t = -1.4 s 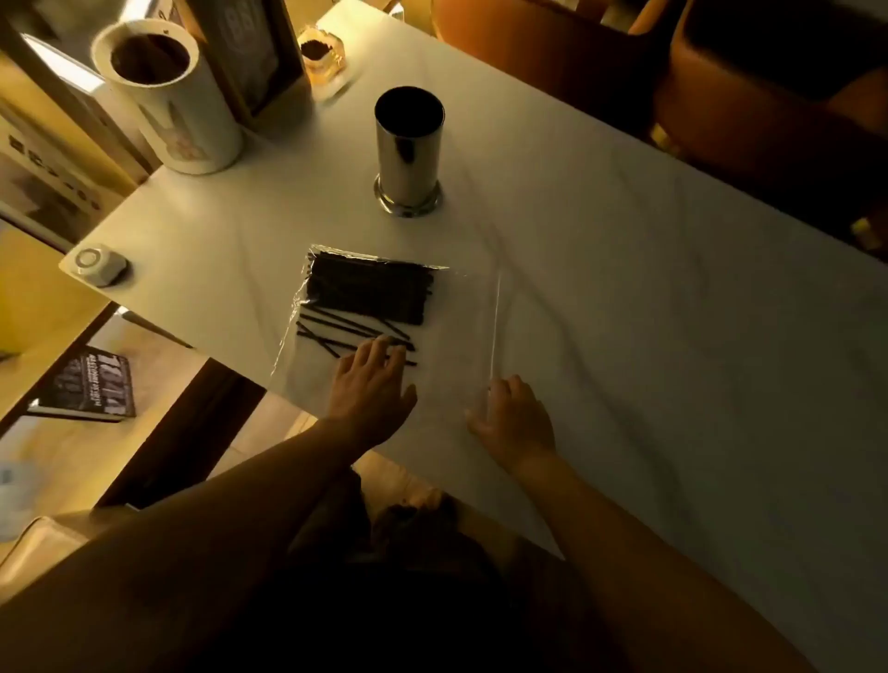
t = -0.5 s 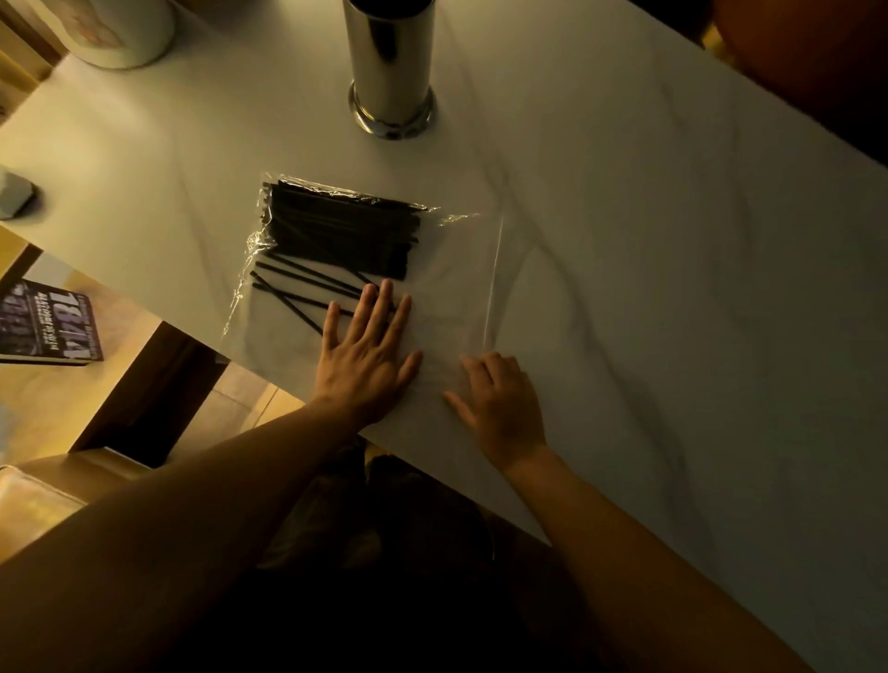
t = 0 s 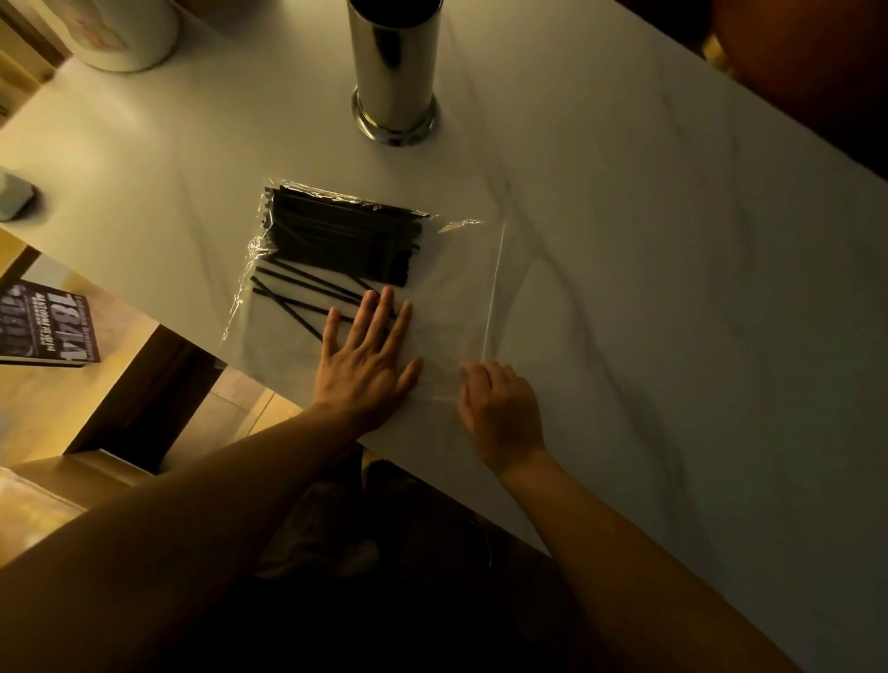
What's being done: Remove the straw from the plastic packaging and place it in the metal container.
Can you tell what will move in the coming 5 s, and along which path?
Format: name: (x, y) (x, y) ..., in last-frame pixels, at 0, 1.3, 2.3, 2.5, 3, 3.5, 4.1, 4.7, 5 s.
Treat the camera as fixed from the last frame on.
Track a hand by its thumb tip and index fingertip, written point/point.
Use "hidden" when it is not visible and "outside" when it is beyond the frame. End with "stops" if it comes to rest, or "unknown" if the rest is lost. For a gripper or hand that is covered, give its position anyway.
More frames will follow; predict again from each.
clear plastic bag: (369, 294) (370, 292) (377, 290) (375, 290) (380, 291) (384, 290) (382, 281) (350, 229) (310, 184)
bundle of black straws: (341, 244) (338, 239) (333, 235) (333, 234) (332, 235) (335, 237) (329, 247) (299, 221) (277, 236)
left hand: (422, 356)/(403, 299) (432, 309)/(422, 253) (428, 277)/(420, 220) (428, 277)/(420, 221) (426, 276)/(419, 220) (380, 280)/(375, 220) (282, 382)/(281, 313) (193, 260)/(208, 247) (109, 165)/(126, 157)
right hand: (474, 389)/(472, 380) (498, 343)/(499, 355) (483, 257)/(501, 261) (487, 239)/(495, 247) (525, 266)/(537, 264) (435, 392)/(469, 336) (462, 363)/(456, 356) (488, 222)/(485, 215) (461, 83)/(470, 86)

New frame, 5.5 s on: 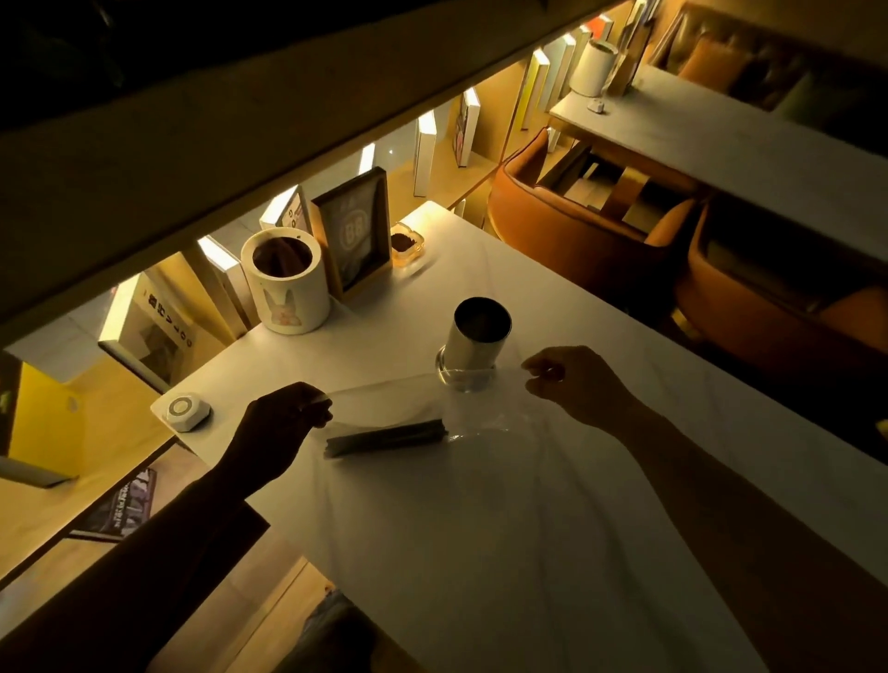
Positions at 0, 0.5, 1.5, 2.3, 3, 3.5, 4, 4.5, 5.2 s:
clear plastic bag: (427, 409) (423, 412) (399, 256) (432, 247) (500, 238) (538, 237) (554, 234) (569, 243) (612, 198)
bundle of black straws: (386, 438) (386, 440) (333, 312) (363, 280) (431, 259) (477, 318) stops
single black straw: hidden hidden hidden hidden hidden (453, 275) (463, 274) (475, 270) (480, 269)
left hand: (321, 409)/(328, 404) (346, 473)/(333, 418) (274, 317)/(278, 294) (301, 260)/(303, 245) (396, 196)/(398, 185) (455, 187)/(458, 178) (480, 171)/(488, 165) (483, 141)/(486, 150) (514, 30)/(502, 46)
right hand: (526, 382)/(525, 365) (528, 375)/(536, 365) (530, 204)/(541, 213) (566, 235)/(582, 243) (617, 295)/(621, 296) (631, 236)/(655, 175) (645, 174)/(649, 168) (680, 165)/(686, 159) (814, 37)/(822, 27)

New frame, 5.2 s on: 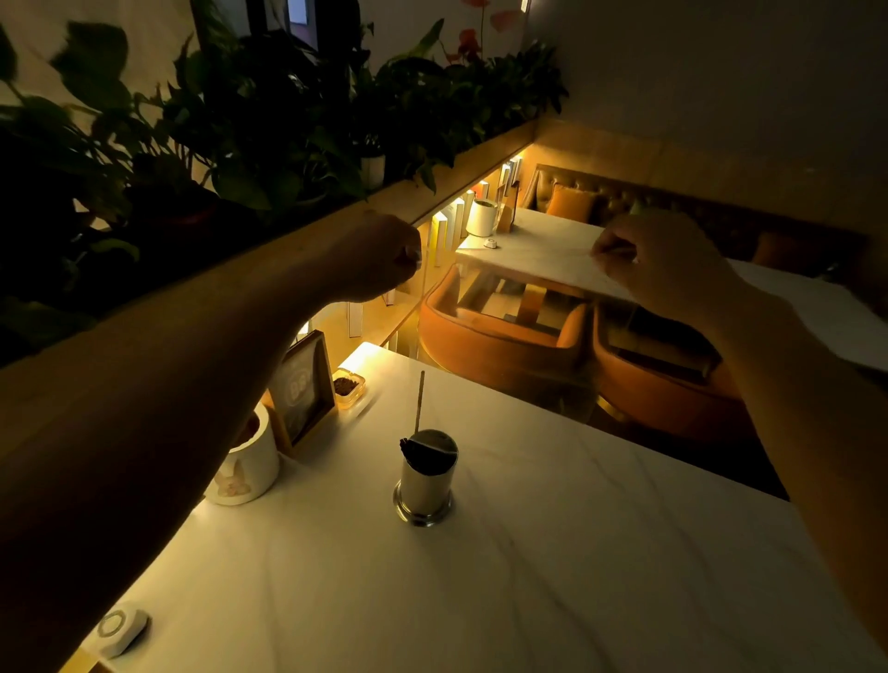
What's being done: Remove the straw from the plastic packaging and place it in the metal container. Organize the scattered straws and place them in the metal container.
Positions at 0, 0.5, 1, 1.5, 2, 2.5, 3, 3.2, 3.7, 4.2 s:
clear plastic bag: (506, 354) (562, 317) (653, 400) (670, 585) (616, 638) (603, 647) (595, 638) (585, 631) stops
single black straw: (420, 402) (493, 515) (493, 515) (493, 515) (493, 515) (493, 515) (493, 515) (493, 515) (487, 518) (490, 447)
left hand: (411, 257)/(405, 264) (452, 214)/(448, 213) (536, 330)/(537, 336) (558, 522)/(560, 517) (503, 671)/(515, 663) outside/(524, 624) (477, 649)/(469, 594) (407, 601)/(394, 555) (364, 537)/(352, 497) (364, 536)/(353, 498)
right hand: (594, 255)/(599, 246) (669, 212)/(675, 203) (745, 343)/(745, 339) (770, 593)/(764, 580) outside outside/(628, 670) outside/(621, 652) (555, 623)/(567, 590) (493, 528)/(486, 523) (490, 448)/(492, 444)

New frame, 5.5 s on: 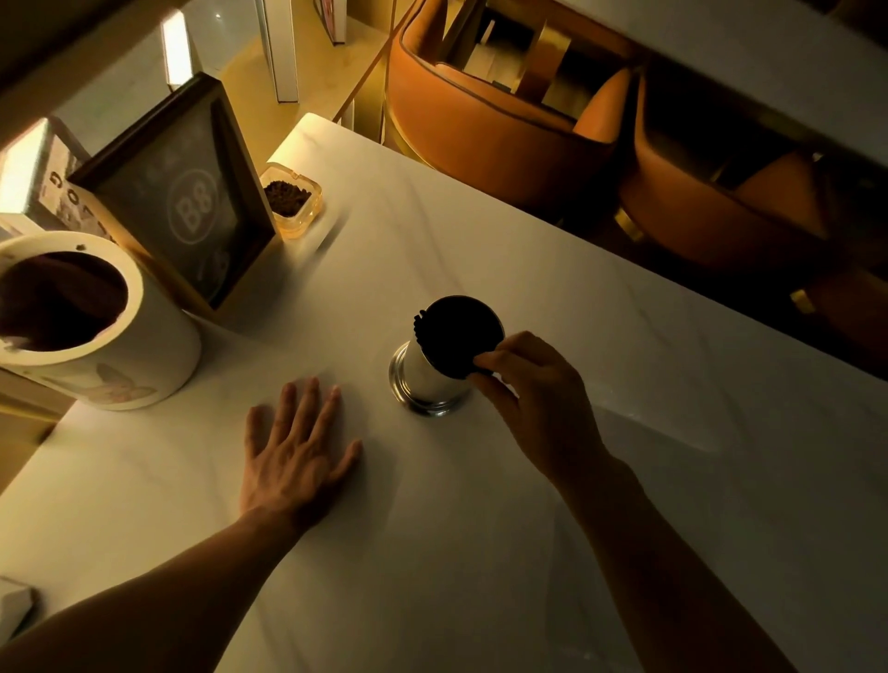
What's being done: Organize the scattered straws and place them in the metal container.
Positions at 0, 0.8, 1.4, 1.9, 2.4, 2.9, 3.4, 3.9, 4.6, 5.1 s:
single black straw: hidden hidden (460, 288) (550, 348) (534, 239) (501, 232) hidden hidden hidden hidden
single black straw: hidden hidden hidden hidden hidden hidden hidden (461, 287) (588, 264) hidden
right hand: (472, 373)/(480, 354) (478, 312)/(488, 300) (424, 289)/(445, 281) (571, 361)/(560, 341) (522, 330)/(525, 313) (472, 310)/(480, 298) (467, 273)/(480, 262) (453, 263)/(462, 258) (527, 300)/(537, 316) (473, 289)/(478, 283)

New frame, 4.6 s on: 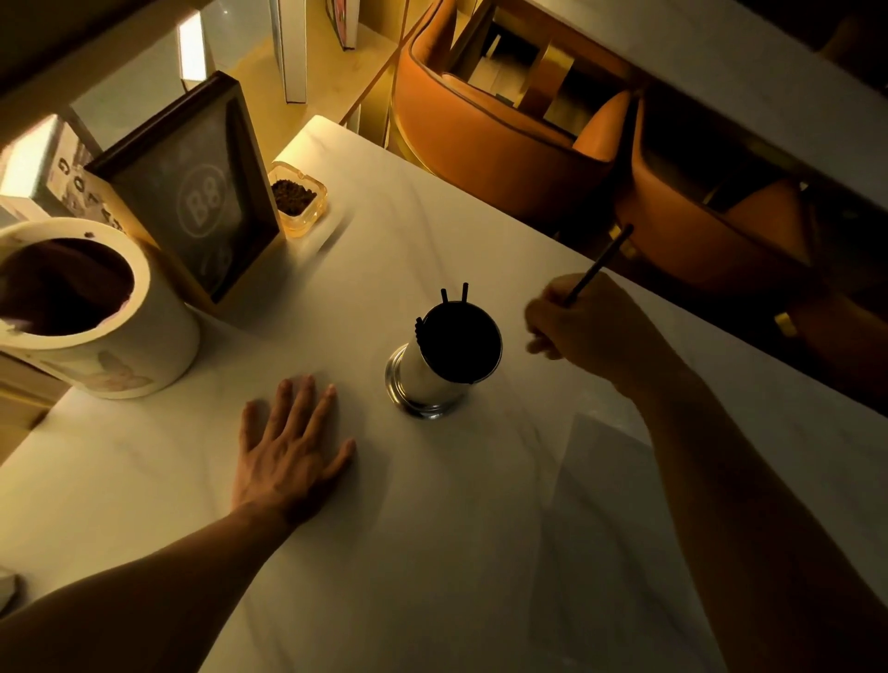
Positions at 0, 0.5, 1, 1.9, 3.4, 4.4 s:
single black straw: hidden hidden hidden hidden (521, 359) (544, 292)
right hand: (526, 309)/(535, 324) (474, 296)/(479, 290) (418, 315)/(424, 309) (569, 387)/(556, 356) (528, 364)/(539, 361) (496, 299)/(497, 309)

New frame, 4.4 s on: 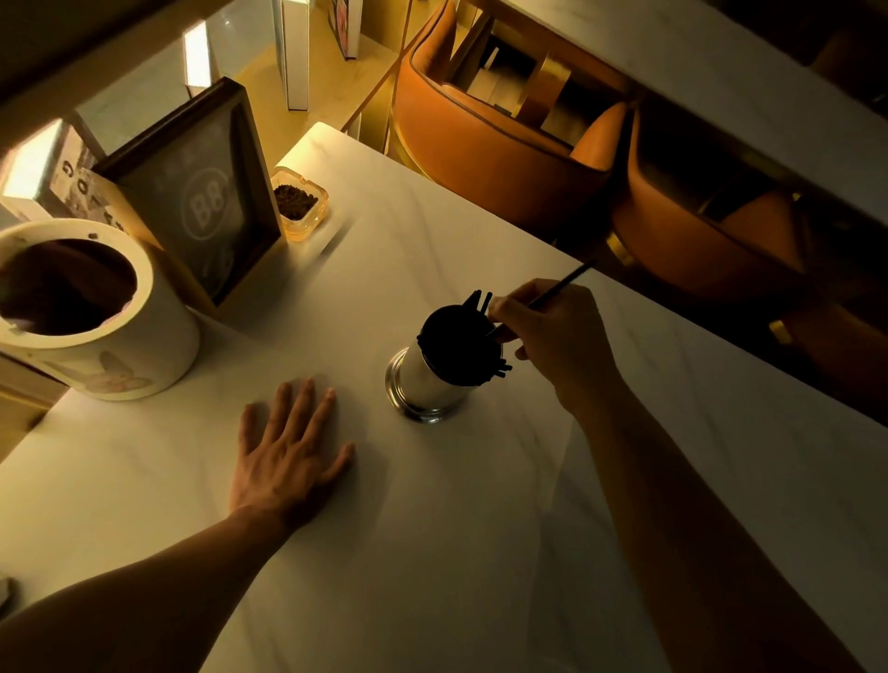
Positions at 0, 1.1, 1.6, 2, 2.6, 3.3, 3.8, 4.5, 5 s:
bundle of black straws: (465, 343) (458, 321) (459, 337) (430, 336) (465, 338) (469, 333) (466, 339) (462, 329) (487, 339)
right hand: (496, 302)/(497, 312) (426, 345)/(439, 342) (505, 309)/(507, 296) (378, 366)/(421, 284) (464, 320)/(473, 326) (480, 314)/(481, 312) (489, 310)/(487, 323) (467, 322)/(485, 291) (536, 404)/(579, 350)

